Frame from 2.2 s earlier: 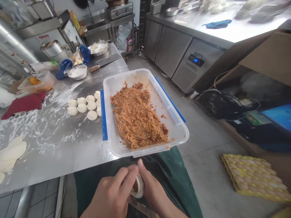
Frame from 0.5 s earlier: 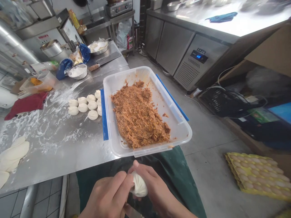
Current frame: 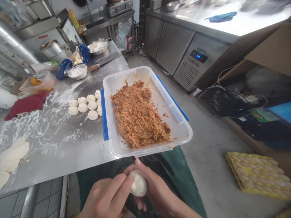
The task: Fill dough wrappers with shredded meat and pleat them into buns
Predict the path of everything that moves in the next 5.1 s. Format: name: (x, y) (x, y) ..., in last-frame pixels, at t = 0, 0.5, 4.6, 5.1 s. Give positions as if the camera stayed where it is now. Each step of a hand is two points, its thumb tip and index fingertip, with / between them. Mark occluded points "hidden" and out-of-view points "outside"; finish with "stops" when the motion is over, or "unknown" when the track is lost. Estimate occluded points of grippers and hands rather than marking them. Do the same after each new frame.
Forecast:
pleated white bun: (138, 184) (137, 183) (84, 117) (84, 117)
white dough wrapper / bun: hidden hidden (74, 169) (141, 156)
flat metal filling spatula: (128, 214) hidden (51, 168) (99, 143)
left hand: (119, 194)/(134, 179) (121, 196)/(133, 181) (61, 168)/(71, 171) unknown

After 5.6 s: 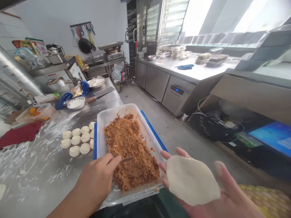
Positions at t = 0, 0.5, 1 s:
white dough wrapper / bun: (192, 180) (174, 151) (174, 151)
left hand: (107, 166)/(120, 159) (107, 166)/(117, 164) (104, 181)/(111, 185)
right hand: (213, 163)/(179, 153) (182, 139)/(164, 135) (183, 138)/(165, 136)

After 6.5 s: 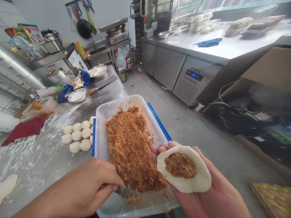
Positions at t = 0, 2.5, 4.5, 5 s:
white dough wrapper / bun: (183, 168) (165, 178) (158, 184) outside
flat metal filling spatula: (124, 192) (135, 189) hidden hidden
left hand: (116, 180)/(126, 190) (107, 202)/(128, 185) unknown
right hand: (194, 145)/(169, 145) (182, 155)/(163, 148) (178, 161)/(155, 152) unknown

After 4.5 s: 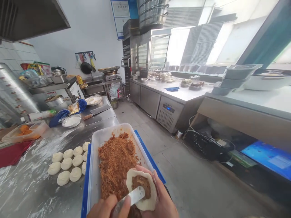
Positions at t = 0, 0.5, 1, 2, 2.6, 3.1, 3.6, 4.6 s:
white dough wrapper / bun: (141, 189) outside outside outside outside outside outside outside

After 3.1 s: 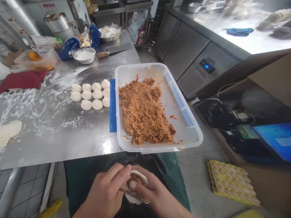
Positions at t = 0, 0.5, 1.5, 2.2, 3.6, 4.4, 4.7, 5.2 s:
white dough wrapper / bun: (136, 187) (137, 184) (138, 181) stops
flat metal filling spatula: (134, 194) (141, 206) (142, 198) (142, 200) (143, 204) (146, 197) (146, 198) (138, 206)
left hand: (122, 178)/(133, 171) (122, 183)/(134, 177) (123, 182)/(136, 169) (123, 179)/(133, 175) (125, 181)/(136, 176) (127, 180)/(140, 168) (127, 178)/(139, 166) (125, 180)/(136, 174)
right hand: (132, 181)/(128, 177) (131, 176)/(129, 181) (132, 177)/(129, 180) (135, 178)/(129, 175) (138, 168)/(129, 172) (140, 157)/(131, 173) (138, 157)/(131, 173) (137, 158)/(128, 171)

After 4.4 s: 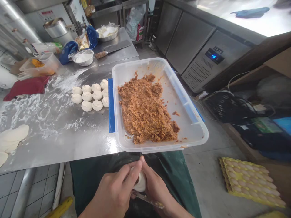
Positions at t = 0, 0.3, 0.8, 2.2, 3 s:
flat metal filling spatula: (147, 199) (146, 200) (139, 208) (131, 211) (127, 210)
left hand: (128, 181)/(140, 168) (127, 179)/(139, 166) (125, 181)/(137, 174) (122, 188)/(135, 179) (119, 188)/(133, 176)
right hand: (140, 157)/(132, 173) (139, 157)/(132, 174) (137, 158)/(128, 172) (136, 157)/(125, 175) (135, 156)/(127, 178)

